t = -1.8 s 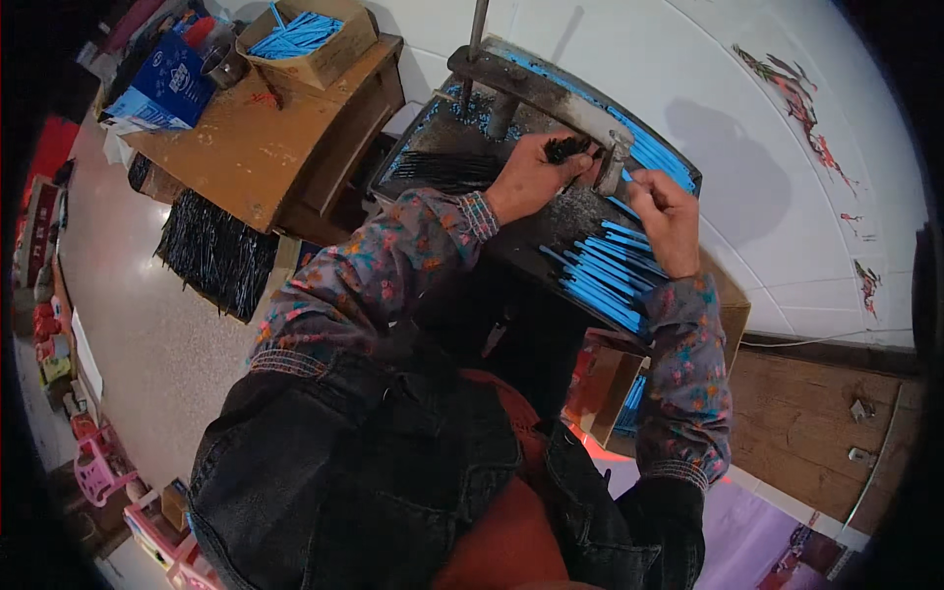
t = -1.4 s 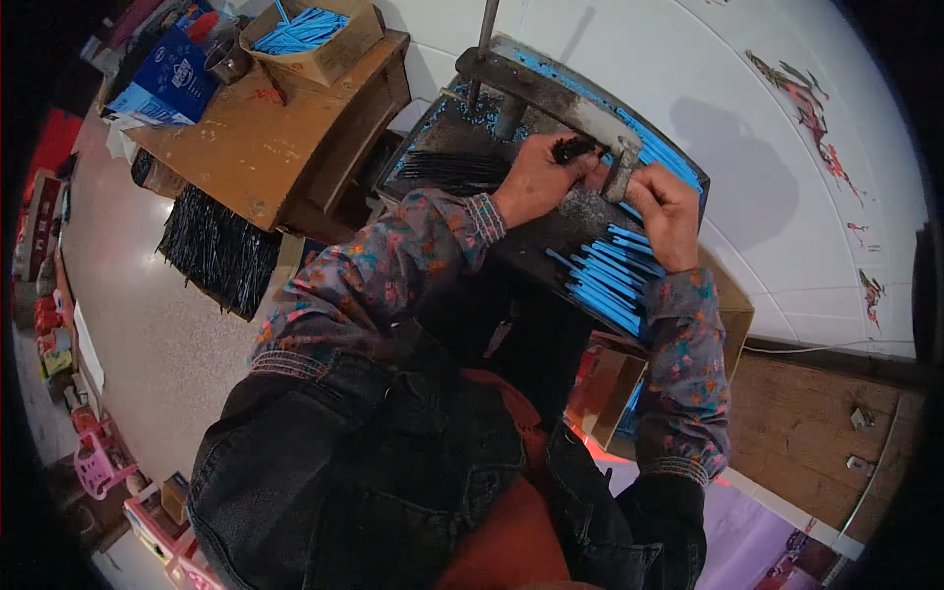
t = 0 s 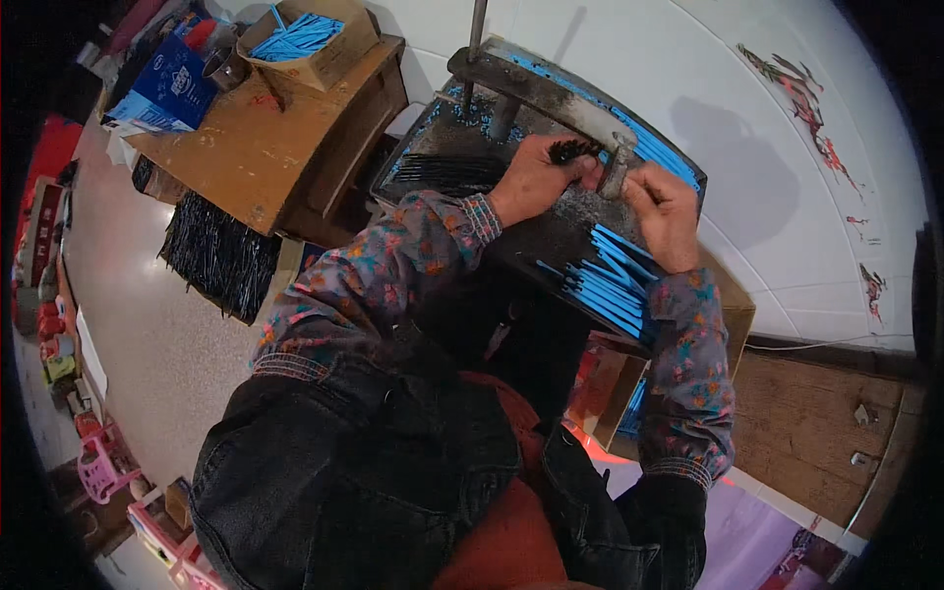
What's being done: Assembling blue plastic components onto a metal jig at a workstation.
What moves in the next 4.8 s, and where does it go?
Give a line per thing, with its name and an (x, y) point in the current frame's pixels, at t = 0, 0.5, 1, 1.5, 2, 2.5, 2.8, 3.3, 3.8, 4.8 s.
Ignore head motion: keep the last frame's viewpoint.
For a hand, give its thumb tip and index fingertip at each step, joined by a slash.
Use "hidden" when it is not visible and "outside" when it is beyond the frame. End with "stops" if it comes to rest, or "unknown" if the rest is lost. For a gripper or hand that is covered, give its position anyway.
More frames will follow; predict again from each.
right hand: (621, 187)/(619, 189) (625, 190)/(623, 193) (632, 199)/(631, 194) (632, 188)/(635, 172) (625, 186)/(621, 183) (622, 186)/(619, 187) (635, 201)/(637, 198) (639, 180)/(639, 174) (625, 188)/(625, 185) (623, 193)/(622, 192)

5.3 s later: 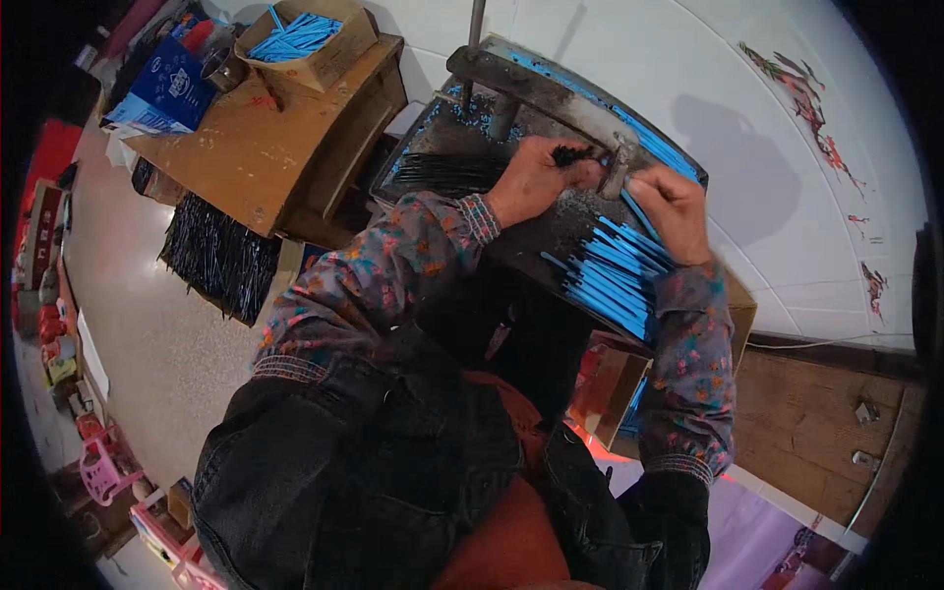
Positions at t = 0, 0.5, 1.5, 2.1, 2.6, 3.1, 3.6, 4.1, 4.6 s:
right hand: (632, 189)/(630, 189) (644, 207)/(639, 197) (637, 196)/(639, 188) (624, 186)/(619, 188) (626, 183)/(622, 184) (631, 189)/(631, 189) (638, 189)/(641, 183) (624, 189)/(619, 186) (640, 187)/(639, 182)

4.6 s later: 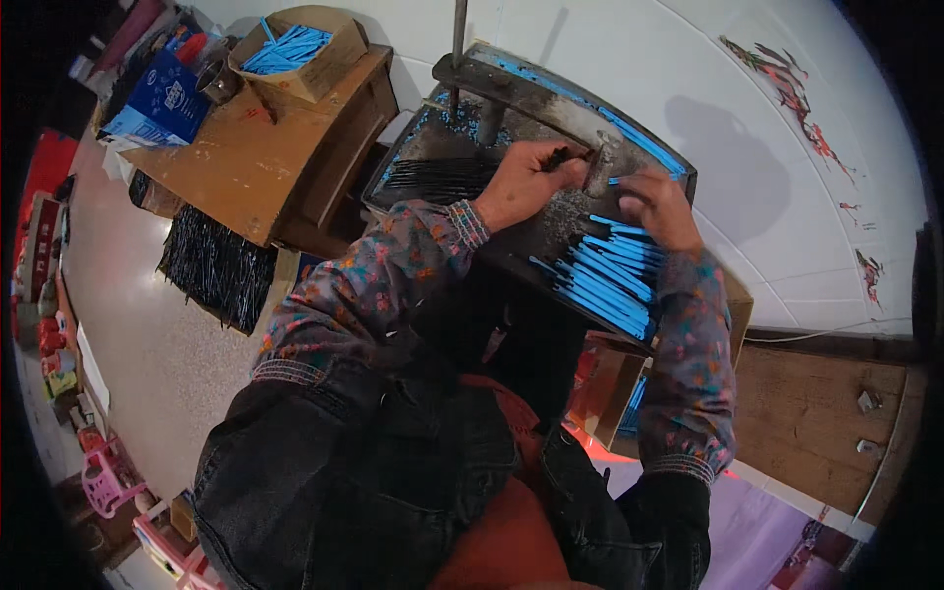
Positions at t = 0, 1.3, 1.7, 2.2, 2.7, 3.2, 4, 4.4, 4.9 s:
left hand: (576, 170)/(580, 171) (581, 174)/(588, 170) (575, 167)/(583, 166) (575, 166)/(581, 168) (573, 171)/(584, 169) (578, 171)/(581, 173) (561, 202)/(557, 197) (576, 214)/(569, 200) (550, 242)/(552, 217)
right hand: (630, 184)/(629, 180) (633, 168)/(635, 151) (620, 187)/(620, 182) (616, 189)/(616, 191) (632, 170)/(632, 153) (612, 188)/(606, 191) (651, 218)/(644, 205) (607, 258)/(611, 223) (596, 276)/(606, 210)

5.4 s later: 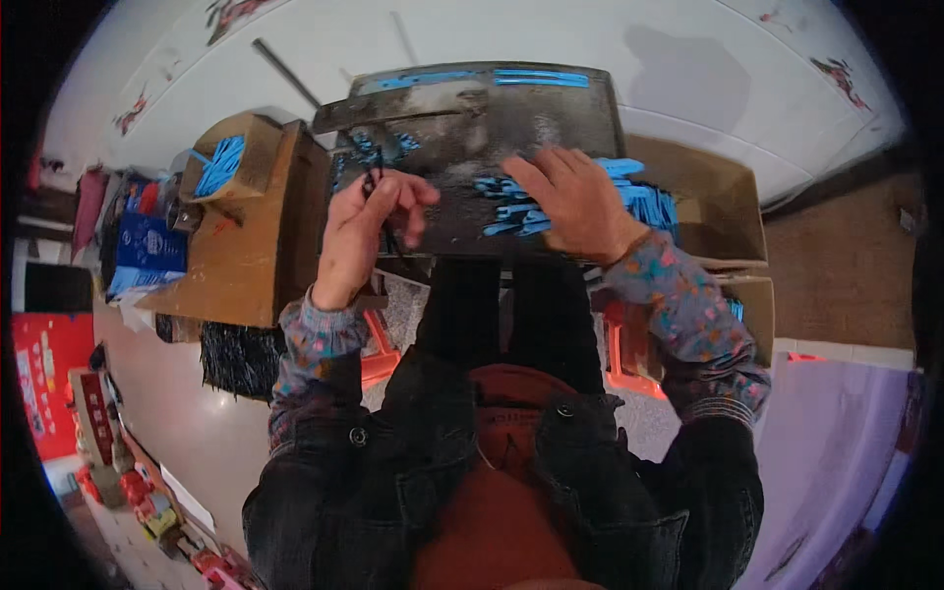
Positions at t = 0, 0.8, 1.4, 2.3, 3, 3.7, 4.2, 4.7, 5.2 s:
bunch of black-tipped blue strips: (553, 202) (724, 175) (649, 213) hidden hidden hidden hidden (653, 208) (653, 208)
few thin black sticks: (378, 199) (461, 205) (459, 260) (448, 145) (444, 141) (450, 145) hidden hidden hidden
blue plastic strip: (541, 81) (541, 81) (541, 81) (537, 123) (481, 124) (557, 216) stops
blue plastic strip: (541, 72) (541, 72) (541, 72) (538, 113) hidden hidden (513, 123) (541, 242) (541, 242)
left hand: (404, 182)/(422, 205) (490, 204)/(504, 206) (483, 247)/(486, 239) (468, 139)/(478, 142) (466, 134)/(473, 145) (463, 132)/(471, 136) (464, 133)/(473, 132) (409, 141)/(421, 118) (407, 139)/(430, 123)
right hand: (538, 201)/(511, 161) (700, 193)/(700, 181) (628, 206)/(647, 199) (562, 124)/(554, 114) (519, 131)/(516, 131) (519, 134)/(510, 131) (533, 138)/(530, 138) (708, 248)/(709, 239) (643, 326)/(665, 316)

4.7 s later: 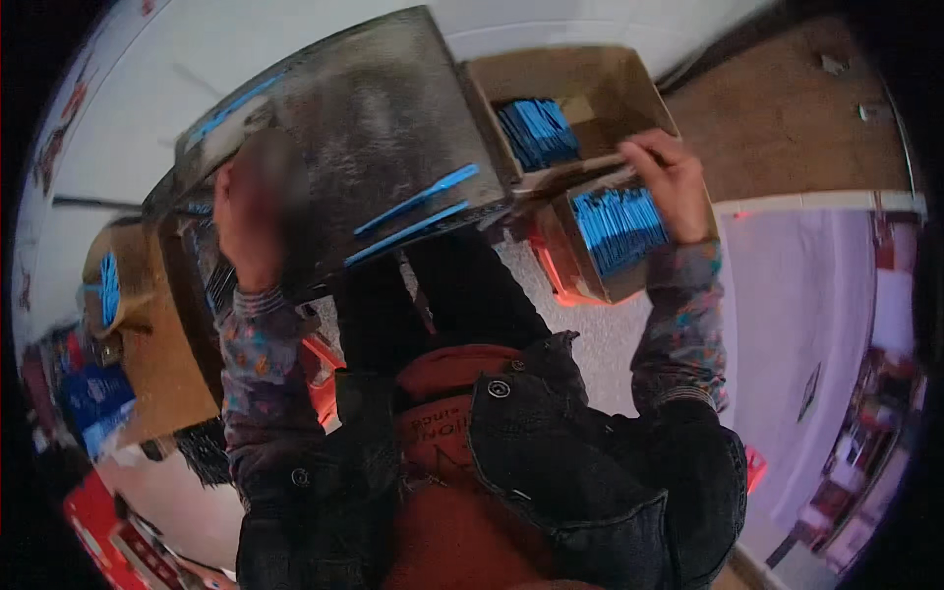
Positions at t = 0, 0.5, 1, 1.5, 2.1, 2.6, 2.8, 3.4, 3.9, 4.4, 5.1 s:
bundle of thin black sticks: (218, 283) (218, 283) (218, 283) (218, 283) (218, 283) (218, 283) (218, 283) (218, 283) (218, 283) (248, 250) (187, 212)
bunch of blue plastic strips: hidden (589, 224) (627, 222) (535, 49) (345, 89) (308, 100) stops
left hand: (248, 187)/(252, 155) (245, 186)/(263, 156) (246, 177)/(271, 156) (274, 164)/(291, 146) (289, 155)/(307, 139) (292, 157)/(308, 144) (293, 156)/(309, 143) (289, 152)/(306, 145) (294, 149)/(306, 138) (275, 245)/(229, 210) (225, 214)/(226, 200)
right hand: (614, 170)/(613, 159) (576, 251)/(595, 233) (613, 242)/(627, 226) (556, 94)/(534, 39) (378, 91)/(332, 57) (477, 55)/(479, 38) (482, 56)/(485, 39) (412, 111)/(391, 108) (341, 124)/(337, 122) (428, 178)/(423, 174) (410, 139)/(394, 128)

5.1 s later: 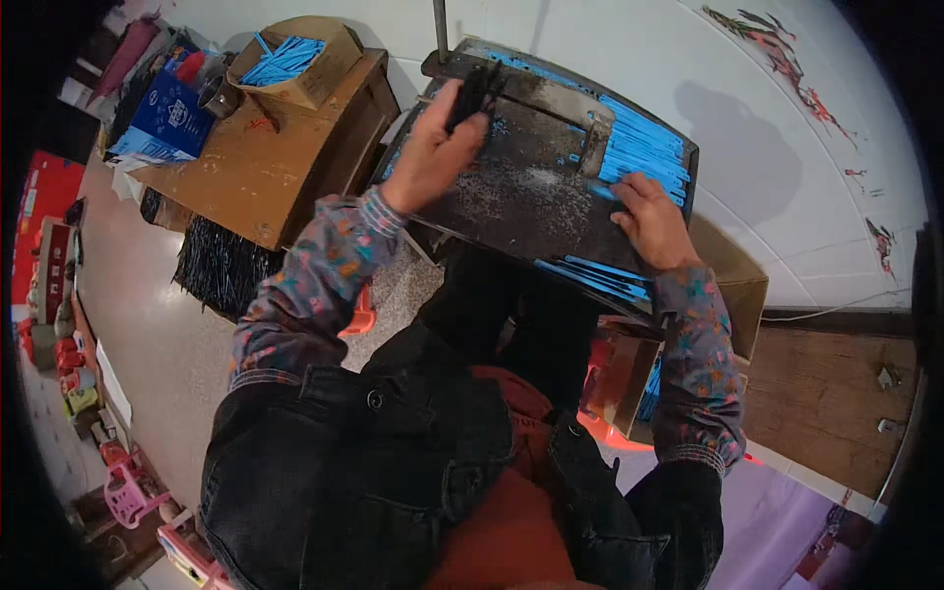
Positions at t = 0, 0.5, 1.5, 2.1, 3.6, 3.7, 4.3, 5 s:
bundle of thin black sticks: (472, 97) (542, 135) (542, 131) (547, 132) (542, 135) (538, 134) (542, 135) (546, 134)
blue plastic strip: (605, 192) (614, 188) (617, 224) (602, 250) hidden hidden hidden hidden
left hand: (487, 130)/(493, 123) (560, 150)/(570, 150) (568, 147)/(577, 147) (569, 147)/(571, 153) (571, 153)/(574, 150) stops
right hand: (619, 213)/(616, 196) (626, 211)/(620, 194) (628, 204)/(627, 207) (610, 172)/(606, 168) (615, 171)/(616, 171) (622, 186)/(626, 186) (623, 189)/(617, 175) (639, 204)/(636, 197)

